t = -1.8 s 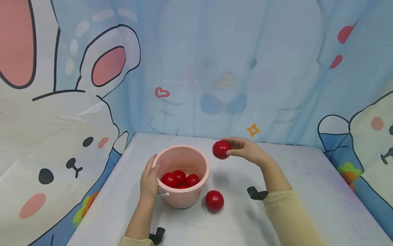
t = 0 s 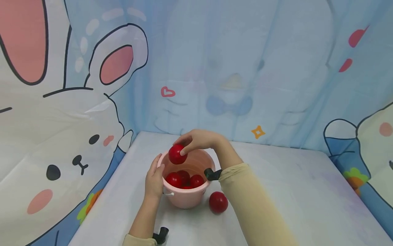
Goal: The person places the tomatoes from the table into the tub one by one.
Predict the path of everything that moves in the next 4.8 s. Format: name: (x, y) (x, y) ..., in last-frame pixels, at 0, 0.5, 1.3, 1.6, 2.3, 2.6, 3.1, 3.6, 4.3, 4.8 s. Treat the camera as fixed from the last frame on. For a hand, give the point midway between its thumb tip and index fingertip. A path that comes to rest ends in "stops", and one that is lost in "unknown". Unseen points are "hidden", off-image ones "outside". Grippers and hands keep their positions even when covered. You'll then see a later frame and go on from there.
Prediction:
red tomato: (177, 154) (176, 162) (191, 168) stops
right hand: (189, 150) (185, 159) (184, 160) (184, 159) (207, 149) (228, 160) (234, 184) (229, 191) (228, 196) (231, 190)

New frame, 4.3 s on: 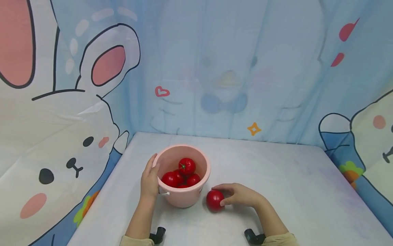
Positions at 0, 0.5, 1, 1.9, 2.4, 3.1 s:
red tomato: (215, 200) (217, 194) (222, 172) (221, 155) (205, 152) (185, 150)
right hand: (225, 194) (228, 187) (233, 167) (233, 152) (217, 148) (198, 146)

